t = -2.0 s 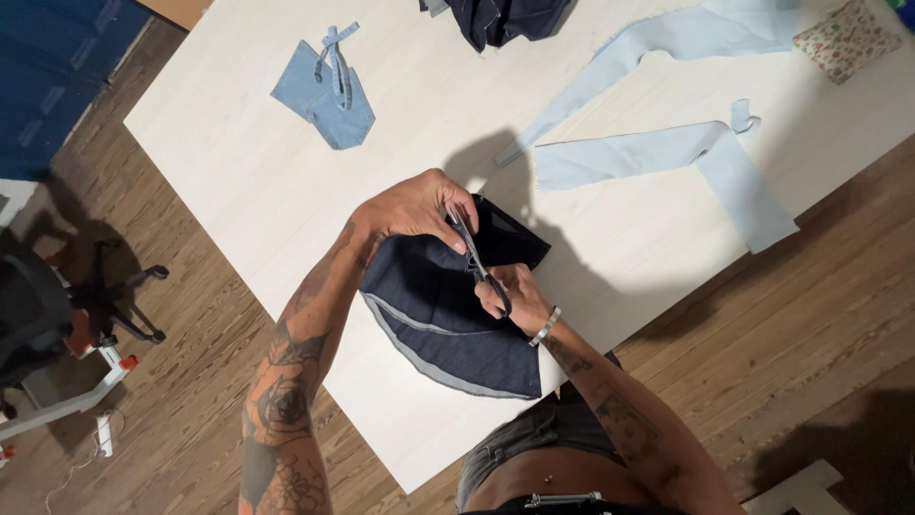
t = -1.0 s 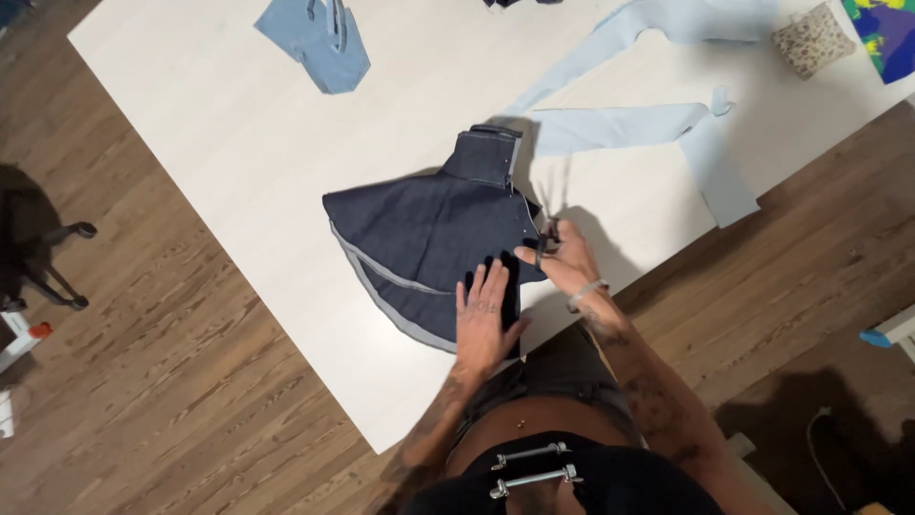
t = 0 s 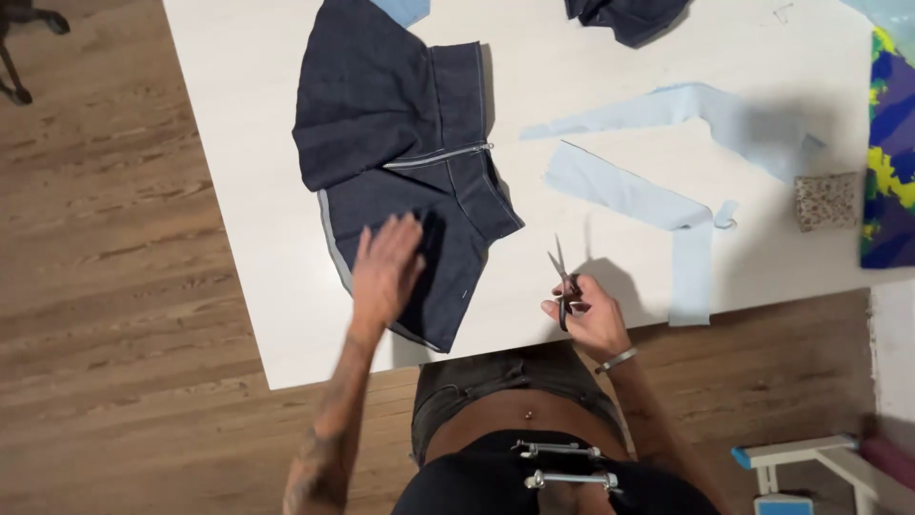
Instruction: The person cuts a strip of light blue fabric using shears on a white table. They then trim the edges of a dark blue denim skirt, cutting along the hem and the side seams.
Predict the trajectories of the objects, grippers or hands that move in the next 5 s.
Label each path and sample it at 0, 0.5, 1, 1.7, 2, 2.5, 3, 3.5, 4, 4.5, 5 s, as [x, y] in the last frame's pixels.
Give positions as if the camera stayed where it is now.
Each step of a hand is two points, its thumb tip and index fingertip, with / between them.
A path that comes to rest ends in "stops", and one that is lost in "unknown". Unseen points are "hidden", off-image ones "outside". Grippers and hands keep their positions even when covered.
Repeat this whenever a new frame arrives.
dark blue denim skirt: [403, 164] [417, 170] [422, 191] [433, 194] [435, 193] [436, 194] [433, 191] [439, 197] [437, 196] [441, 208] [444, 221]
black-handled shears: [565, 282] [582, 323] [484, 383] [471, 370] [475, 371] [476, 368] [478, 367] [476, 367] [465, 355] [464, 364] [466, 367]
left hand: [422, 256]/[422, 223] [472, 298]/[463, 258] [467, 345]/[475, 312] [472, 338]/[487, 320] [472, 337]/[487, 320] [472, 338]/[487, 323] [483, 339]/[490, 327] [478, 341]/[486, 336] [476, 348]/[485, 341] [475, 364]/[484, 358] [463, 382]/[471, 375]
right hand: [544, 303]/[562, 291] [565, 334]/[556, 345] [491, 396]/[460, 402] [481, 386]/[444, 393] [485, 387]/[446, 394] [485, 384]/[447, 390] [490, 383]/[450, 389] [485, 380]/[447, 387] [473, 366]/[440, 372] stops

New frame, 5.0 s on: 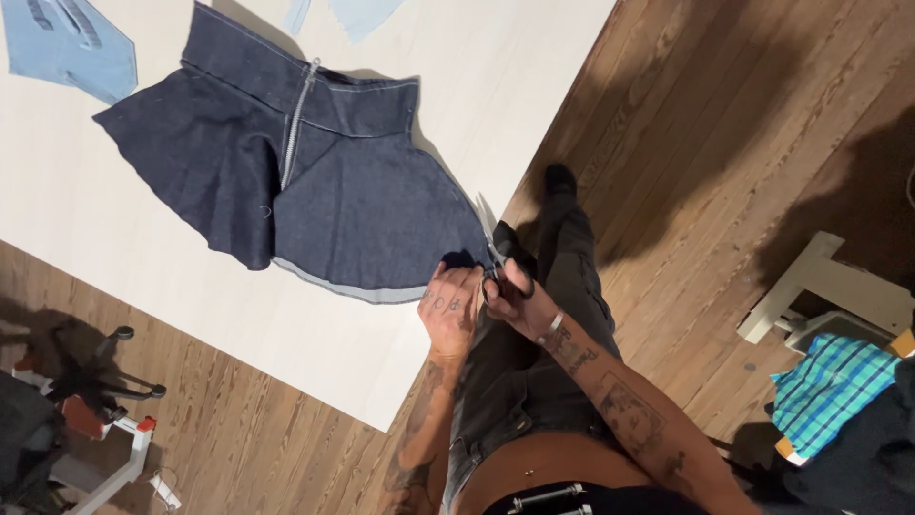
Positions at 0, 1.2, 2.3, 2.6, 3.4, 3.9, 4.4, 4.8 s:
dark blue denim skirt: [297, 169] [331, 193] [332, 195] [340, 197] [350, 201] [357, 201] stops
left hand: [482, 278]/[483, 266] [482, 327]/[485, 318] [455, 356]/[464, 342] [451, 356]/[451, 348] [464, 368]/[473, 361] [459, 375]/[461, 363] stops
right hand: [507, 257]/[489, 291] [504, 250]/[488, 278] [484, 262]/[485, 293] [506, 268]/[484, 307] [489, 266]/[493, 299] [505, 279]/[487, 312] [500, 282]/[490, 317] [498, 275]/[488, 313]

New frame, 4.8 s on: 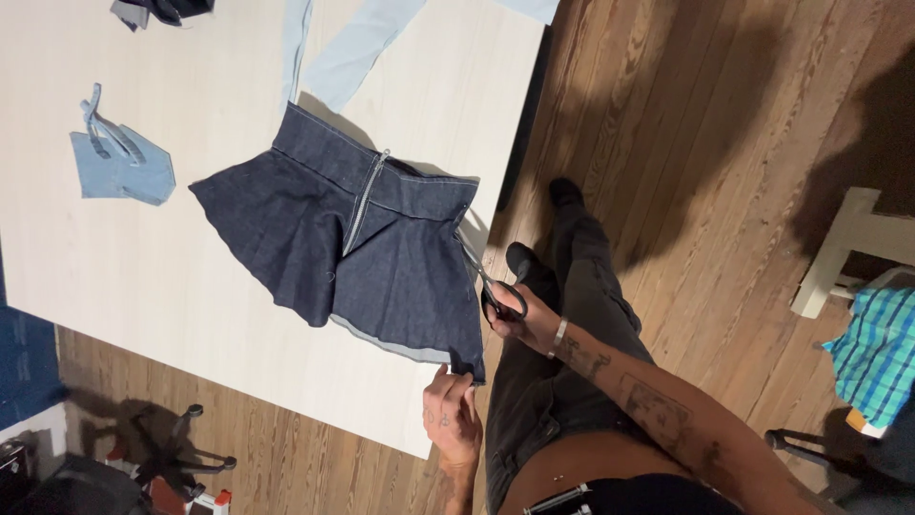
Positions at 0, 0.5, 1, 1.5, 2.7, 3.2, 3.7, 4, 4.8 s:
dark blue denim skirt: [352, 243] [353, 243] [372, 235] [374, 231] [348, 191] [289, 245] [267, 304] [261, 331] [257, 343]
black-handled shears: [486, 280] [489, 273] [496, 271] [510, 272] [509, 178] [454, 190] [433, 244] [419, 277] [440, 288]
left hand: [470, 388]/[467, 376] [474, 393]/[471, 378] [480, 381]/[489, 371] [468, 253]/[460, 147] [364, 210]/[348, 177] [304, 256]/[286, 224] [289, 316]/[273, 288] [298, 350]/[283, 323] [289, 363]/[280, 337]
right hand: [493, 283]/[492, 321] [497, 273]/[490, 309] [502, 271]/[486, 302] [499, 286]/[523, 310] [556, 196]/[564, 206] [497, 226]/[526, 198] [467, 287]/[497, 257] [454, 321]/[477, 293] [464, 341]/[496, 299]

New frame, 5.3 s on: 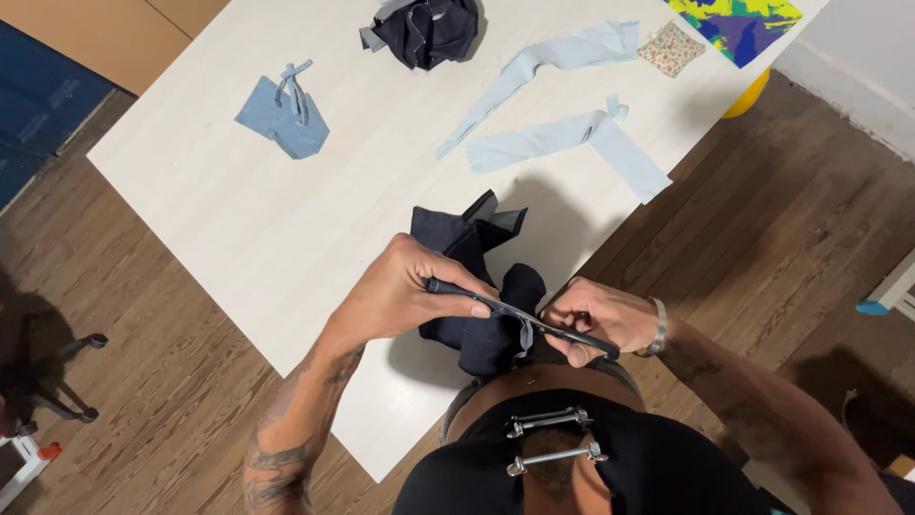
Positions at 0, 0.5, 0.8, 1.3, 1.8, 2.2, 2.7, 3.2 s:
dark blue denim skirt: [475, 289] [478, 288] [478, 288] [472, 283] [466, 288] [460, 286] [464, 293] [264, 243]
black-handled shears: [546, 328] [552, 328] [549, 333] [548, 331] [534, 322] [537, 323] [580, 285] [562, 212]
left hand: [493, 317]/[498, 299] [500, 318]/[505, 302] [503, 321]/[508, 307] [496, 322]/[499, 305] [510, 331]/[515, 311] [513, 330]/[520, 314] [485, 295]/[496, 284] [246, 277]/[260, 228]
right hand: [565, 366]/[569, 351] [565, 371]/[576, 355] [561, 375]/[570, 356] [560, 374]/[575, 356] [545, 364]/[567, 348] [541, 364]/[554, 350] [571, 327]/[582, 323] [569, 234]/[579, 223]

